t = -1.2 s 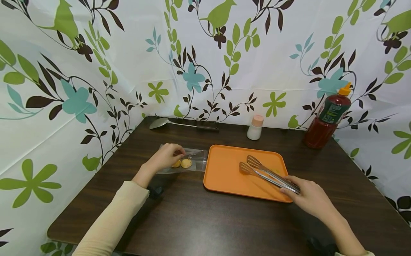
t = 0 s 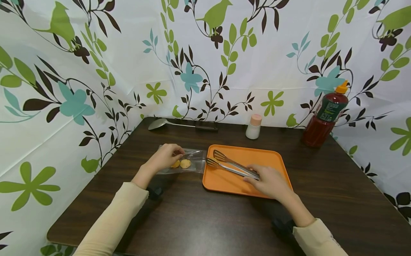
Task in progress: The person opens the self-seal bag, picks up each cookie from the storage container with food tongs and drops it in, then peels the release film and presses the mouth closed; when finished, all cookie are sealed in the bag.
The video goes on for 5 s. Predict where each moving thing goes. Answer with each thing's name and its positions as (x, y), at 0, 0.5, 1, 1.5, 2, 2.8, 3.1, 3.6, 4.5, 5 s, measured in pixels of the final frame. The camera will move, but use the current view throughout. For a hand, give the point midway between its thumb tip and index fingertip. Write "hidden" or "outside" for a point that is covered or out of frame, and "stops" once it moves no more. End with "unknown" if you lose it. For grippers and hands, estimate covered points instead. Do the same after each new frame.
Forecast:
metal food tongs: (233, 166) (220, 165) (208, 164) (202, 164) (201, 163) (211, 164) (219, 165) (235, 164) (258, 169) (273, 172)
round golden cookie: (215, 159) (203, 162) (191, 161) (184, 161) stops
right hand: (244, 176) (230, 173) (219, 172) (211, 169) (210, 168) (222, 172) (230, 173) (246, 174) (270, 180) (285, 184)

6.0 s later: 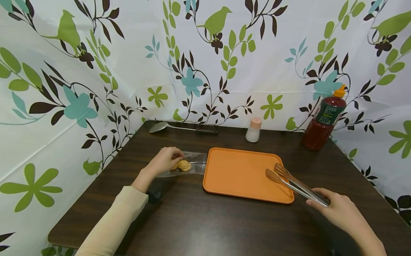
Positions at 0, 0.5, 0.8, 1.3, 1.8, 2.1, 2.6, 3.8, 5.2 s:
metal food tongs: (296, 185) (297, 185) (296, 183) (290, 179) (276, 172) (266, 169) (250, 167) (222, 167) (203, 166)
round golden cookie: (274, 175) (274, 175) (273, 173) (268, 169) (256, 163) (245, 161) (231, 161) (205, 164) (185, 163)
right hand: (311, 197) (311, 196) (310, 195) (303, 192) (288, 185) (279, 181) (262, 179) (232, 176) (212, 171)

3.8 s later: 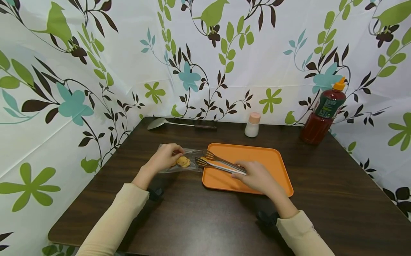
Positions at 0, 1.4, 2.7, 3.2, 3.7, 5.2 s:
metal food tongs: (221, 164) (202, 162) (216, 163) (233, 165) (256, 166) (312, 174)
round golden cookie: (204, 160) (184, 159) stops
right hand: (231, 172) (210, 168) (227, 172) (244, 175) (267, 177) (322, 187)

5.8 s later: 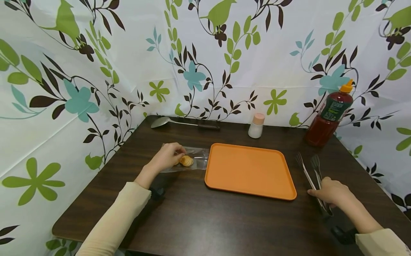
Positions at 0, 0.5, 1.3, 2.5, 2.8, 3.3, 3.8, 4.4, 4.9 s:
left hand: (182, 155) (182, 155) (182, 155) (182, 156) (183, 159) (195, 148) stops

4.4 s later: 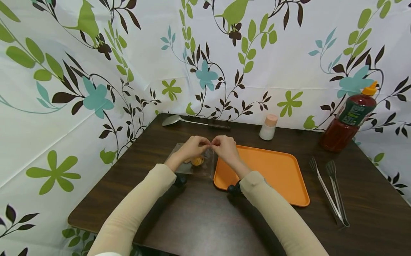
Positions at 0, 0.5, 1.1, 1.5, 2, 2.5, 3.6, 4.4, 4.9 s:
thin clear release film strip: hidden hidden hidden hidden hidden (210, 161) (212, 171) (211, 184) (209, 190)
right hand: (209, 146) (207, 148) (210, 146) (210, 145) (209, 148) (209, 156) (213, 177) (211, 201) (207, 218)

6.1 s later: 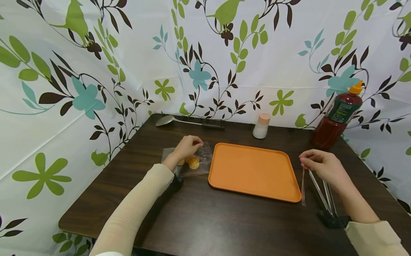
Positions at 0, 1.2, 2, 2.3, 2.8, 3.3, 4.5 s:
thin clear release film strip: (303, 185) (305, 171) (296, 167) (300, 169) (293, 156) (291, 156) (296, 159)
right hand: (301, 159) (305, 154) (300, 161) (305, 160) (295, 158) (294, 157) (209, 175)

